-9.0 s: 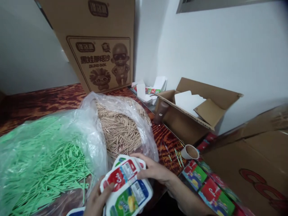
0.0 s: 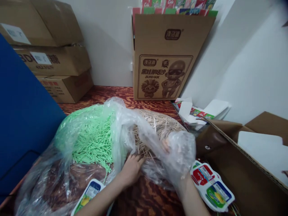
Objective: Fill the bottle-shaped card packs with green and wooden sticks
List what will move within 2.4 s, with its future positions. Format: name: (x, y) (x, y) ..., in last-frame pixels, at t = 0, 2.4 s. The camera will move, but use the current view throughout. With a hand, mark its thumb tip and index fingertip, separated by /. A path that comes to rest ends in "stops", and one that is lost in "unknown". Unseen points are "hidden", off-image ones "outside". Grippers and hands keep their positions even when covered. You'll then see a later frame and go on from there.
plastic bag of wooden sticks: (155, 144) (150, 150)
left hand: (141, 170)/(146, 160) (136, 157)/(139, 148)

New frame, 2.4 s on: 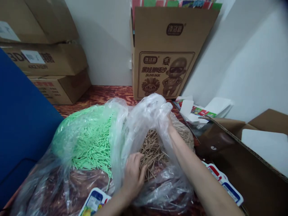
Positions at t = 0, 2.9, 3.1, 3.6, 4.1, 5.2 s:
plastic bag of wooden sticks: (155, 153) (156, 151) (157, 151) (158, 148) (159, 137) (159, 137)
left hand: (141, 161)/(143, 151) (143, 115)/(144, 110) (139, 116)/(141, 113) (133, 145)/(135, 134) (91, 152)/(89, 142) (72, 109)/(76, 108)

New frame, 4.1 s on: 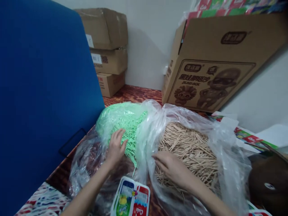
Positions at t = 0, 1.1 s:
left hand: (127, 140)/(127, 131) (122, 100)/(124, 100)

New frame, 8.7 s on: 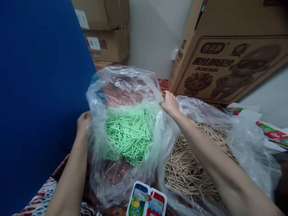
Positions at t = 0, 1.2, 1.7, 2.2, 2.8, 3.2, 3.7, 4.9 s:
plastic bag of green sticks: (128, 133) (128, 132) (130, 128) (130, 126) (129, 129) stops
right hand: (161, 101)/(163, 92) (150, 158)/(148, 147) (151, 160)/(149, 150) (147, 167)/(142, 156) (150, 177)/(148, 176) (144, 177)/(142, 175) (137, 162)/(133, 155) (140, 159)/(133, 154)

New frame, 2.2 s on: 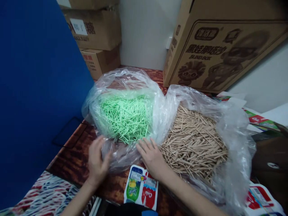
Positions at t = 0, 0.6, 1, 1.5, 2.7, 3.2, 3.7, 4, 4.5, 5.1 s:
plastic bag of wooden sticks: (198, 144) (198, 144) (198, 144) (198, 144) (198, 144) (198, 144) (198, 144) (198, 144) (195, 148) (186, 146)
plastic bag of green sticks: (125, 117) (124, 120) (124, 120) (124, 120) (123, 122) (122, 121) (123, 121) (122, 122) (119, 122) (119, 122)
left hand: (111, 150)/(107, 137) (121, 166)/(126, 166) (119, 167)/(127, 161) (119, 156)/(124, 150) (111, 145)/(107, 134) (118, 159)/(120, 148) (128, 150)/(131, 144) (128, 156)/(129, 154) (154, 171)/(158, 172) (175, 139)/(176, 131)
right hand: (142, 154)/(137, 144) (145, 163)/(144, 162) (140, 163)/(138, 162) (132, 150)/(128, 144) (136, 148)/(129, 144) (132, 145)/(128, 143) (137, 138)/(136, 138) (146, 160)/(143, 158) (172, 195)/(167, 187) (229, 157)/(244, 154)

